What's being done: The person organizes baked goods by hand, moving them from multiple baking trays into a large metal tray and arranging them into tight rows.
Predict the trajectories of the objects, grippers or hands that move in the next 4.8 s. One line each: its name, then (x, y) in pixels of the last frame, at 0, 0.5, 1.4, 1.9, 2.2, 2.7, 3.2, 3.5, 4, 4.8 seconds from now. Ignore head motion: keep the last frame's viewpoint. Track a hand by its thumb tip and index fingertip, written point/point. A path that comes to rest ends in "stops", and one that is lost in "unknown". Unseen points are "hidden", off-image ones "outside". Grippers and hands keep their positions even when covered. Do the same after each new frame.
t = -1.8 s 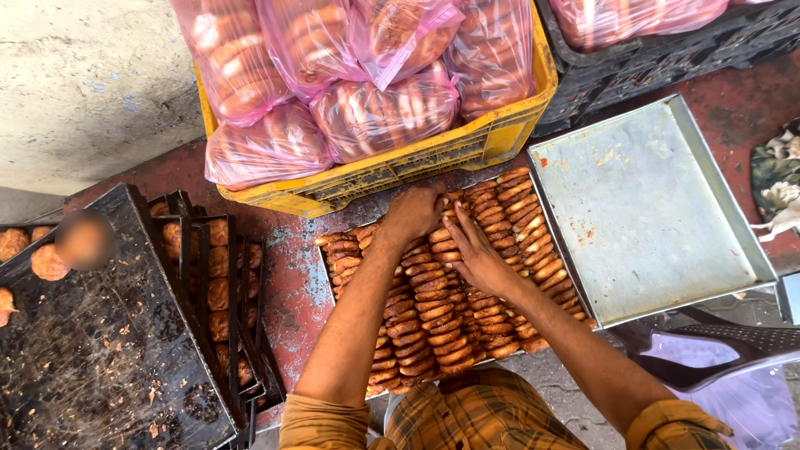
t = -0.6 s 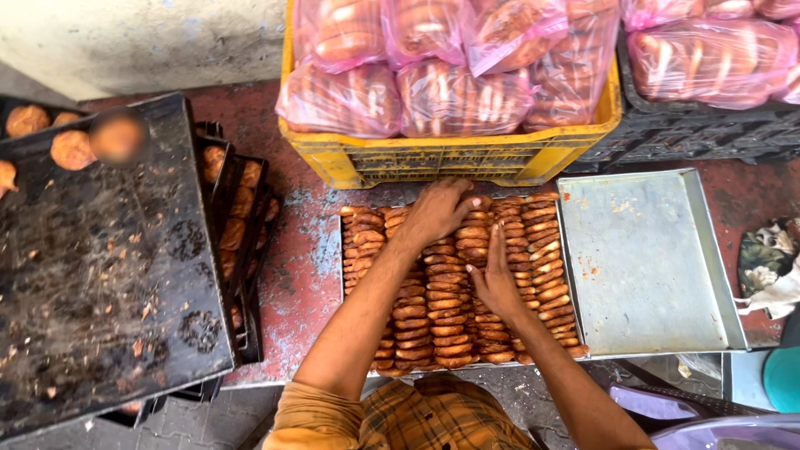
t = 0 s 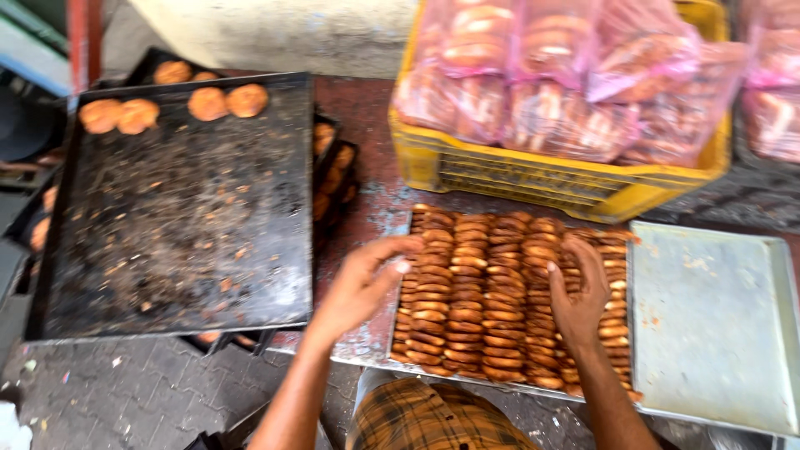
small stack of golden buns: (175, 109) (175, 109) (203, 119) (214, 189) (234, 215) (232, 218) (477, 287) (544, 310) (515, 287) (515, 282)
left hand: (410, 262)/(420, 246) (91, 173)/(91, 163) (96, 117)/(79, 98) (141, 180)/(133, 146) (161, 195)/(187, 189) (158, 184)/(199, 192) (432, 270)/(439, 257) (514, 276)/(521, 270) (525, 304)/(520, 256) (524, 303)/(521, 256)
right hand: (550, 263)/(564, 239) (246, 148)/(252, 123) (193, 126)/(208, 109) (162, 225)/(159, 193) (177, 239)/(177, 186) (191, 249)/(181, 184) (456, 316)/(486, 261) (543, 327)/(558, 288) (520, 303)/(546, 261) (514, 321)/(539, 271)

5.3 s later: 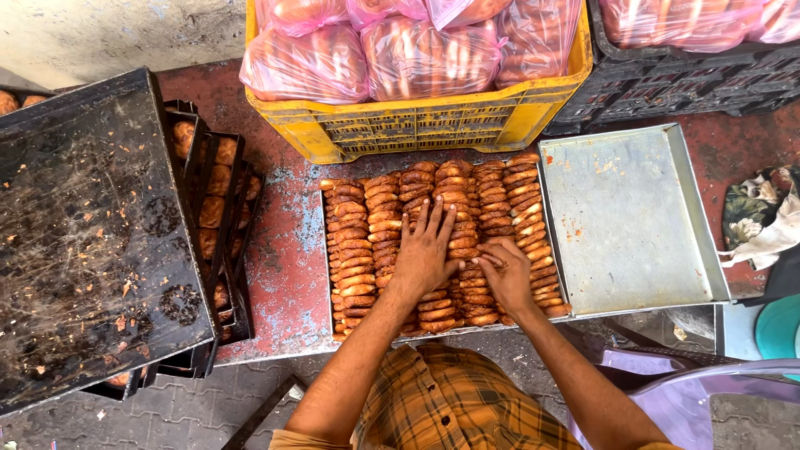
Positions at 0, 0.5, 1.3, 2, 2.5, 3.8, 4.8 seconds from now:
black baking tray: (69, 244) (69, 244) (69, 244) (69, 244) (49, 249) outside outside
left hand: (466, 265)/(452, 207) (460, 264)/(452, 208) (447, 253)/(451, 205) (350, 301)/(341, 261) outside outside outside
right hand: (477, 260)/(476, 249) (473, 258)/(473, 249) (463, 261)/(467, 258) (519, 235)/(518, 245) (311, 248)/(313, 240) outside outside

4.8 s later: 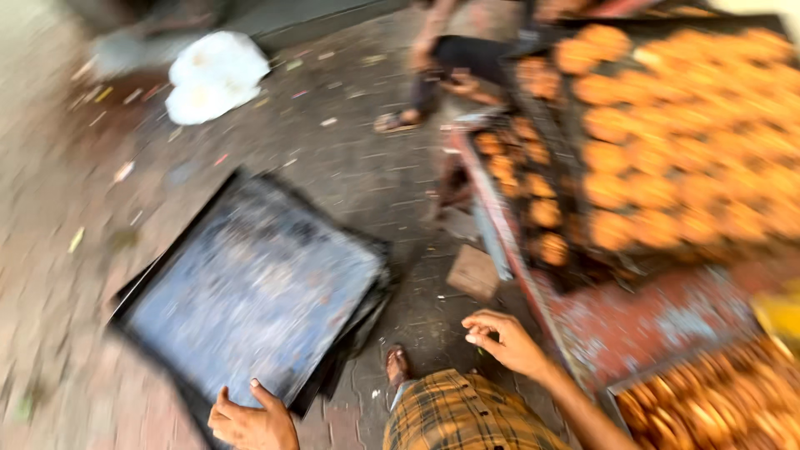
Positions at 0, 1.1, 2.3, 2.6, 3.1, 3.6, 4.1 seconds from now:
tall stack of golden buns: hidden (584, 195) (581, 170) (574, 150) (581, 146) (588, 171) (577, 188)
left hand: (254, 378)/(229, 390) (560, 214)/(547, 199) (555, 180)/(552, 135) (559, 164)/(547, 123) (558, 171)/(558, 117) (581, 162)/(589, 109) (574, 121)/(581, 150)
right hand: (468, 337)/(464, 325) (600, 217)/(611, 201) (597, 193)/(599, 141) (590, 183)/(588, 122) (591, 188)/(594, 120) (580, 229)/(590, 170) (551, 231)/(613, 141)

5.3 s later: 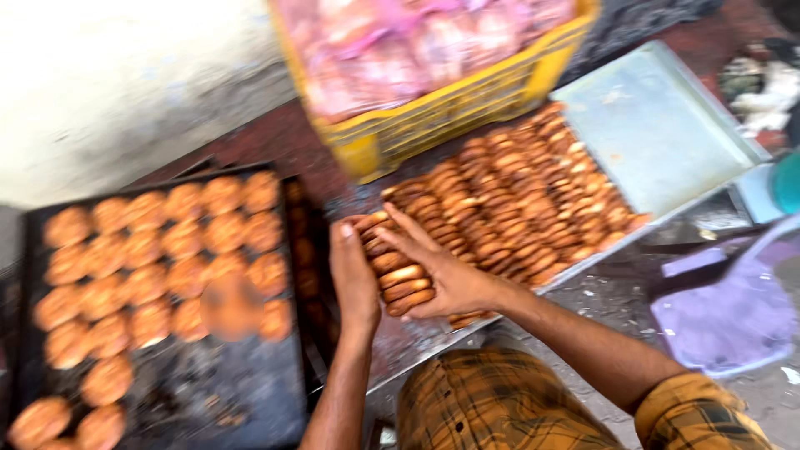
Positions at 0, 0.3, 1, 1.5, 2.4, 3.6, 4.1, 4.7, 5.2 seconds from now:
tall stack of golden buns: (395, 265) (562, 220) (547, 240) (555, 243) (549, 248) (549, 244) (553, 242) (551, 241) (546, 244)
round golden bun: hidden hidden hidden hidden (561, 259) (592, 249) (598, 245) (578, 185) (558, 187)
left hand: (345, 225)/(368, 224) (530, 184)/(518, 180) (520, 219)/(528, 199) (569, 215)/(564, 213) (548, 224)/(548, 212) (540, 260)/(552, 234) (543, 260)/(550, 233) (543, 252)/(554, 235) (539, 250)/(551, 238)
right hand: (406, 321)/(379, 231) (577, 260)/(546, 177) (551, 271)/(556, 208) (556, 263)/(560, 247) (561, 273)/(557, 246) (606, 247)/(608, 235) (620, 238)/(610, 227) (581, 184)/(585, 173) (596, 225)/(589, 222)

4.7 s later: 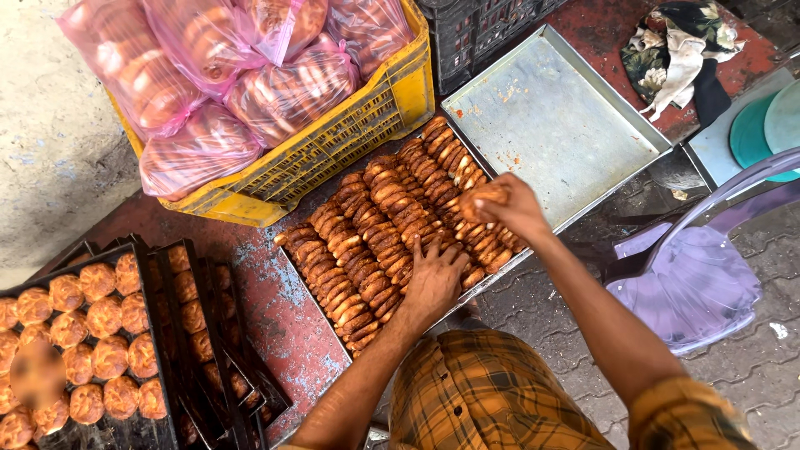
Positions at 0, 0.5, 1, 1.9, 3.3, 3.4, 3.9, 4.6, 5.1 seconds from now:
tall stack of golden buns: (460, 265) (455, 268) (454, 269) (450, 271) (438, 265) stops
round golden bun: (482, 202) (466, 205) (466, 205) (466, 205) (467, 199) (459, 185) (212, 325) outside outside
left hand: (452, 278)/(461, 259) (448, 276)/(460, 261) (447, 282)/(452, 259) (443, 274)/(456, 256) (391, 306)/(372, 284) (375, 307)/(362, 289) (191, 387)/(184, 373) outside outside
right hand: (479, 205)/(486, 191) (488, 251)/(484, 247) (472, 274)/(461, 271) (470, 289)/(453, 282) (462, 206)/(463, 193) (450, 191)/(446, 182) (218, 333)/(211, 326) outside outside

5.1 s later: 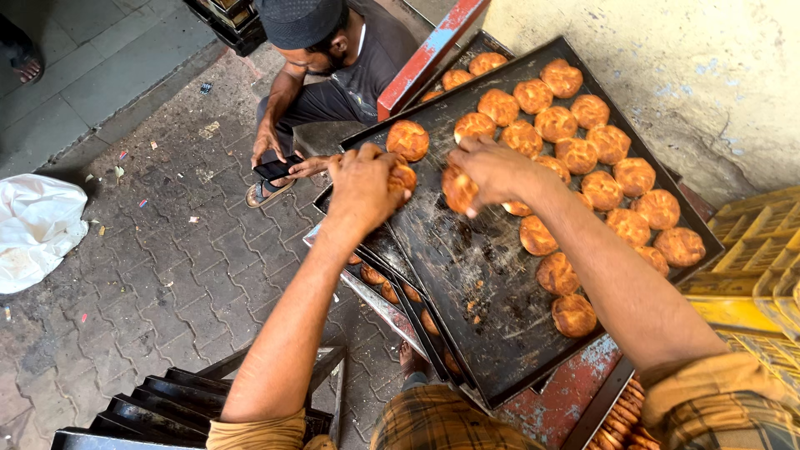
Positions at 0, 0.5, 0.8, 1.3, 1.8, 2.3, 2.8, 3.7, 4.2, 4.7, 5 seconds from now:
round golden bun: (459, 189) (482, 159) (464, 140) (488, 207) hidden hidden hidden hidden hidden hidden hidden
tall stack of golden buns: (428, 181) (444, 149) (442, 141) (465, 188) (480, 268) (488, 278) (641, 374) outside outside stops
left hand: (406, 196)/(397, 159) (419, 147)/(399, 121) (433, 153)/(407, 133) (453, 193)/(440, 142) (463, 213)/(481, 226) (473, 228)/(487, 237) (638, 317)/(648, 327) outside outside outside outside
right hand: (475, 219)/(450, 159) (485, 181)/(472, 150) (470, 167)/(466, 117) (477, 238)/(482, 189) (457, 304)/(503, 235) (457, 318)/(511, 240) (583, 409)/(674, 352) outside outside outside outside

